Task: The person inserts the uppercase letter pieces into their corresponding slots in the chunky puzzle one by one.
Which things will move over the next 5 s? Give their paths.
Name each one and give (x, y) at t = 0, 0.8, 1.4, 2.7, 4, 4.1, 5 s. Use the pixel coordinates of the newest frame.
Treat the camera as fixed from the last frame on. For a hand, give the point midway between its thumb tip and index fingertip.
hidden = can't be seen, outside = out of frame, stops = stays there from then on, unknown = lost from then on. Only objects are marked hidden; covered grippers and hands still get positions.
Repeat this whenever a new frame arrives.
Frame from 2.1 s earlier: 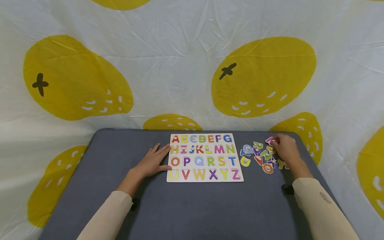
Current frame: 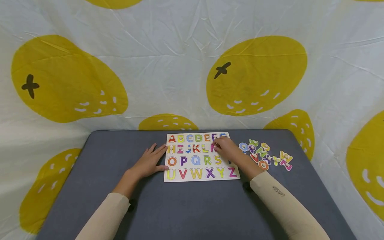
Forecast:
green letter N piece: (261, 152) (261, 152) (261, 152) (252, 146) (226, 147) stops
right hand: (218, 147) (246, 144) (266, 147) (255, 148) (230, 148) (230, 148) (249, 148)

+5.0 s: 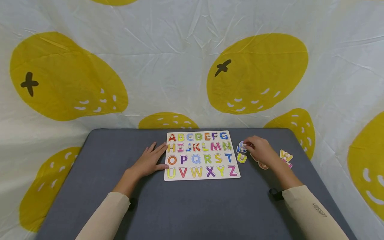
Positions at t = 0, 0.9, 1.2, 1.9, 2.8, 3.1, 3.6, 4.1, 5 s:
orange letter O piece: (263, 165) (263, 164) (262, 163) (240, 158) (193, 159) (179, 159) (172, 160) stops
right hand: (249, 146) (268, 165) (267, 165) (245, 160) (196, 160) (183, 160) (175, 160) (175, 159) (224, 151)

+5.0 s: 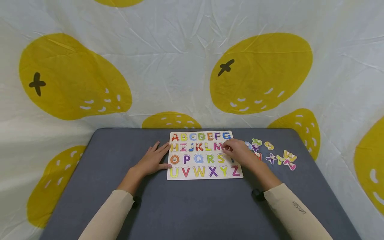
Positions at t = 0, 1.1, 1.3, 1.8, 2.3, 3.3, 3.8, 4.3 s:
purple letter P piece: (256, 148) (256, 148) (254, 146) (236, 150) (207, 154) (186, 159) stops
right hand: (227, 151) (260, 147) (259, 146) (240, 150) (210, 154) (189, 159) (197, 156) (229, 150)

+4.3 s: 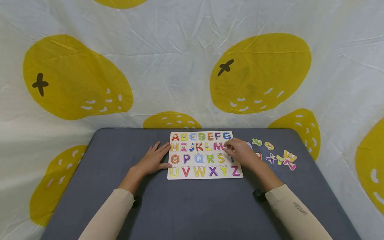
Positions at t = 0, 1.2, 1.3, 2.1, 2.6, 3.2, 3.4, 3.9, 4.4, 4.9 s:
light blue letter Q piece: (248, 145) (246, 145) (246, 143) (221, 149) (200, 156) stops
right hand: (229, 150) (251, 145) (251, 144) (225, 150) (204, 156) (201, 159) (201, 159) (213, 155) (243, 146) (261, 140)

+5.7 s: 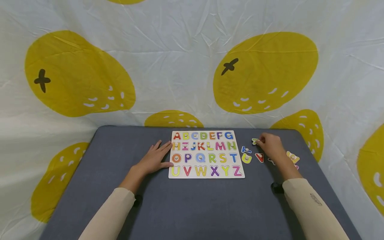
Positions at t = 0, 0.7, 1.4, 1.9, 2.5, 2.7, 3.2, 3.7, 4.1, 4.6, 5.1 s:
green letter R piece: (256, 141) (233, 148) (212, 156) stops
yellow letter S piece: (271, 146) (271, 146) (271, 146) (271, 146) (271, 146) (271, 146) (271, 146) (271, 146) (271, 145) (271, 145) (259, 147)
right hand: (263, 142) (239, 148) (215, 156) (214, 157) (216, 154) (224, 150) (250, 148) (274, 144) (276, 145) (276, 145) (264, 147)

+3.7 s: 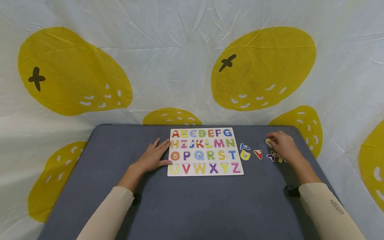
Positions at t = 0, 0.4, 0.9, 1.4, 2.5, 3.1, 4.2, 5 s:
yellow letter S piece: (269, 143) (269, 142) (269, 142) (257, 144) (222, 155) stops
blue letter T piece: (244, 147) (244, 147) (244, 147) (244, 147) (244, 147) (244, 147) (244, 147) (233, 152)
right hand: (272, 141) (274, 142) (274, 142) (263, 144) (226, 156) (226, 155) (248, 148) (240, 152)

